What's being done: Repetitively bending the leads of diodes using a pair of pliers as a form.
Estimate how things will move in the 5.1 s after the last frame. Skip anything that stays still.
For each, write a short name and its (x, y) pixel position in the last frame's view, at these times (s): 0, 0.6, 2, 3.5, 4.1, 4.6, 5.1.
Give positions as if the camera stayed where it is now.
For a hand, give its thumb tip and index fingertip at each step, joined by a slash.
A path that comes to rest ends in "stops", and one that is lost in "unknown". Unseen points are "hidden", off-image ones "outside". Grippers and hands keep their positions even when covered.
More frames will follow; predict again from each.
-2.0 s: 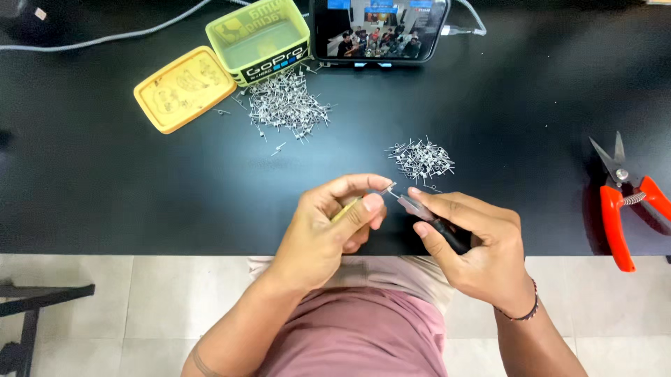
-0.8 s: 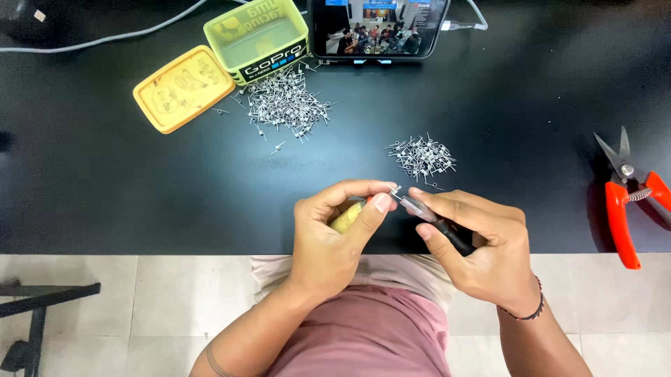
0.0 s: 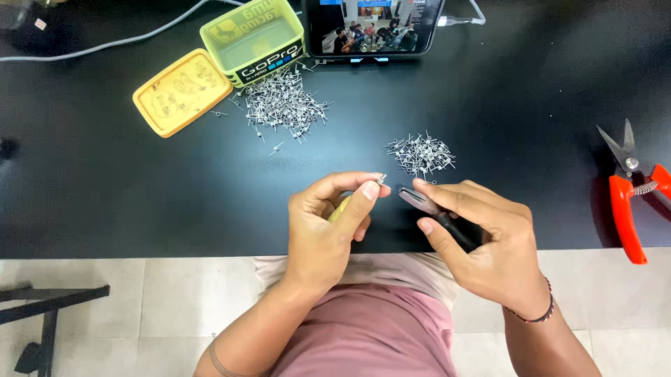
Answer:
black-handled pliers: (441, 217) (436, 220) (475, 204) (424, 219) (431, 220) (420, 215) (417, 210)
yellow-handled screwdriver: (343, 207) (346, 211) (370, 225) (335, 210) (326, 208) stops
small diode with wire leads: (381, 180) (386, 188) (425, 188) (380, 189) (367, 187) (365, 176) (371, 172)
left hand: (372, 187)/(380, 181) (377, 194)/(383, 187) (403, 214)/(416, 186) (368, 193)/(378, 197) (360, 192)/(363, 180) (365, 197)/(369, 175) (362, 184)/(364, 164)
right hand: (420, 219)/(418, 184) (416, 222)/(414, 188) (431, 188)/(434, 187) (402, 222)/(398, 186) (412, 223)/(409, 188) (398, 214)/(397, 184) (401, 215)/(396, 182)

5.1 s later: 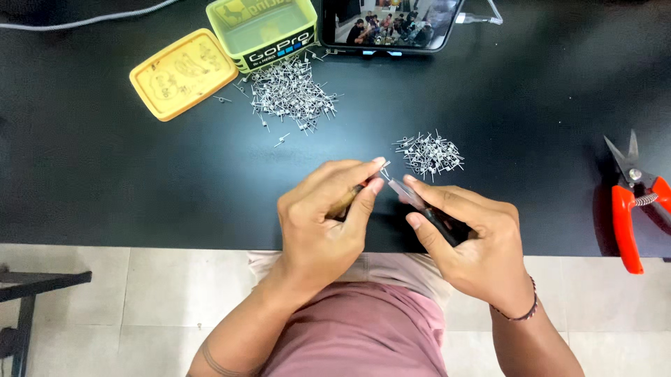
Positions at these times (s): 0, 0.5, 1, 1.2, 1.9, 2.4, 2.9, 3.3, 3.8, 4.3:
black-handled pliers: (428, 212) (431, 213) (436, 216) (437, 214) (436, 217) (437, 218) (463, 214) (458, 199) (449, 200) (453, 194)
yellow-handled screwdriver: (342, 203) (351, 202) (355, 213) (354, 211) (350, 207) (350, 208) (320, 191) (305, 180) (310, 184) (332, 196)
small diode with wire leads: (384, 170) (384, 168) (387, 181) (395, 177) (394, 182) (396, 185) (365, 150) hidden hidden hidden
left hand: (374, 182)/(379, 162) (373, 172)/(379, 171) (373, 190)/(385, 183) (385, 188)/(390, 180) (385, 199)/(388, 182) (386, 193)/(390, 184) (350, 164)/(360, 159) (329, 165)/(309, 115) (334, 169)/(326, 140) (362, 187)/(357, 157)
right hand: (410, 216)/(408, 182) (414, 218)/(409, 185) (419, 219)/(414, 187) (421, 219)/(413, 187) (418, 221)/(412, 189) (420, 222)/(414, 192) (444, 213)/(441, 181) (455, 194)/(448, 194) (435, 189)/(438, 195) (433, 180)/(431, 181)

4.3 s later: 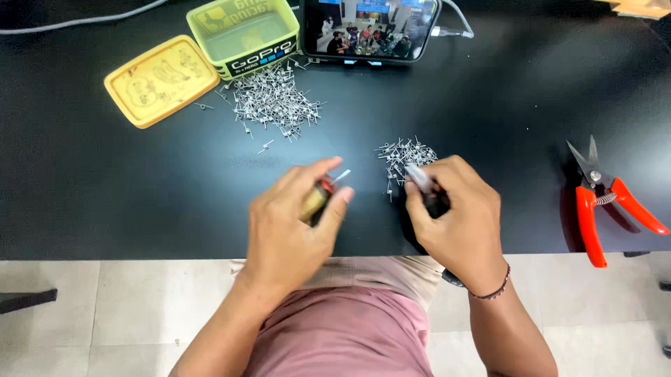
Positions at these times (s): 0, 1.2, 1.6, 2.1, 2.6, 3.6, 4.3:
black-handled pliers: (433, 196) (419, 221) stops
yellow-handled screwdriver: (317, 200) (328, 212) (332, 213) (336, 211) (329, 209) (337, 211) (344, 205)
small diode with wire leads: hidden (368, 189) (376, 193) (376, 187) (372, 188) (376, 179) (374, 174)
left hand: (347, 191)/(341, 162) (364, 197)/(366, 188) (369, 200)/(376, 187) (366, 187)/(363, 194) (363, 191)/(374, 182) (367, 191)/(373, 175) (361, 181)/(368, 171)
right hand: (414, 183)/(412, 184) (400, 223)/(398, 191) (402, 224)/(399, 193) (401, 225)/(398, 191) (406, 223)/(404, 190) (401, 223)/(398, 190) (405, 226)/(399, 193)

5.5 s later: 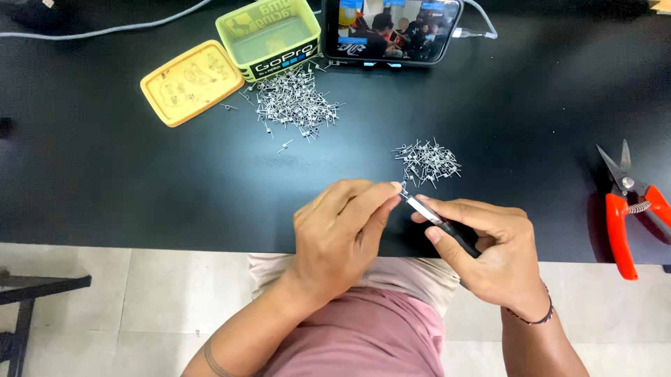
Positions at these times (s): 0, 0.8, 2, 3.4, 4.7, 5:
black-handled pliers: (442, 225) (440, 226) (453, 224) (488, 219) (432, 224) (430, 225)
yellow-handled screwdriver: hidden (351, 215) (349, 209) (382, 242) (342, 214) (342, 211)
small diode with wire leads: (403, 192) (398, 193) (389, 182) (441, 212) (387, 193) (387, 194)
left hand: (390, 195)/(395, 187) (381, 204)/(393, 193) (378, 189)/(389, 184) (416, 235)/(432, 211) (381, 203)/(384, 192) (379, 198)/(378, 209)
right hand: (428, 227)/(419, 200) (423, 228)/(414, 203) (435, 226)/(432, 194) (429, 223)/(454, 215) (411, 225)/(412, 194) (410, 229)/(409, 197)

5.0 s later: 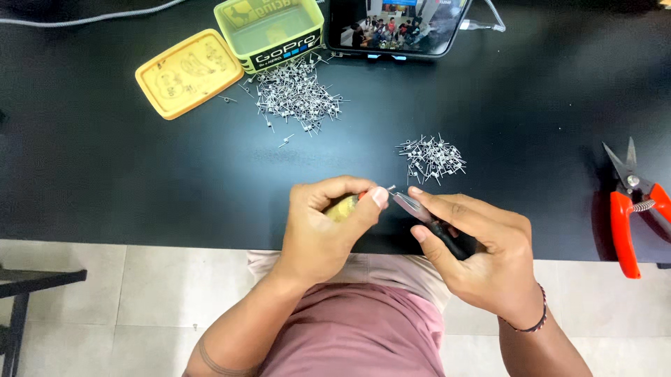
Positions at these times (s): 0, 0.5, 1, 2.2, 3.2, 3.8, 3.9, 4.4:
black-handled pliers: (434, 223) (442, 227) (438, 220) (440, 221) (450, 227) stops
yellow-handled screwdriver: (344, 207) (343, 213) (347, 211) (362, 201) (358, 212) (375, 217) (360, 214) (366, 218)
small diode with wire leads: (391, 191) (386, 195) (387, 184) (392, 171) (401, 189) (409, 189) stops
left hand: (382, 195)/(381, 206) (379, 195)/(373, 174) (386, 202)/(394, 181) (378, 176)/(391, 168) (393, 206)/(397, 188) (400, 201)/(405, 184) (391, 201)/(403, 192) (405, 206)/(406, 183)
right hand: (414, 227)/(413, 194) (423, 231)/(424, 195) (416, 222)/(418, 191) (423, 227)/(418, 194) (434, 231)/(426, 203) stops

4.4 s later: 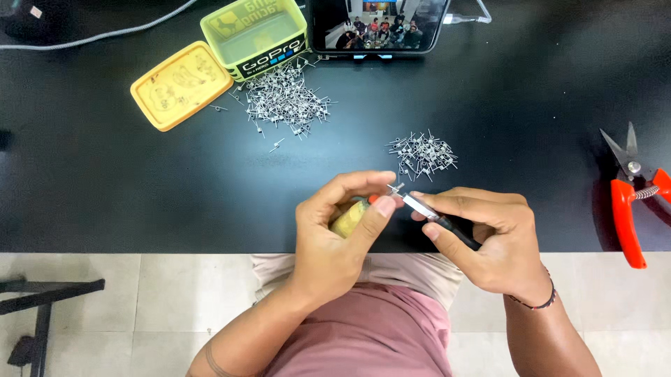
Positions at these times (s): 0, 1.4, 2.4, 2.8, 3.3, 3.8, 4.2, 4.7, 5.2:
black-handled pliers: (441, 221) (460, 298) (453, 198) (432, 191) (462, 197) (468, 227) (436, 218) (430, 219) (433, 223)
yellow-handled screwdriver: (351, 217) (353, 278) (269, 174) (296, 190) (358, 226) (368, 221) (336, 208) stops
small diode with wire leads: (395, 191) (383, 302) (315, 128) stops
small diode with wire leads: hidden hidden hidden hidden (431, 176) (418, 205) (378, 183) (387, 188) (387, 193)
left hand: (389, 203)/(390, 181) (389, 303)/(384, 289) (293, 158)/(258, 102) (322, 177)/(313, 142) (389, 215)/(401, 187) (414, 214)/(417, 196) (371, 187)/(375, 185) (378, 193)/(386, 191) (378, 199)/(379, 202)
right hand: (424, 223)/(415, 199) (437, 290)/(439, 266) (442, 194)/(443, 196) (417, 183)/(421, 190) (444, 180)/(445, 190) (422, 209)/(430, 210) (416, 222)/(411, 187) (411, 223)/(409, 191) (414, 230)/(412, 192)

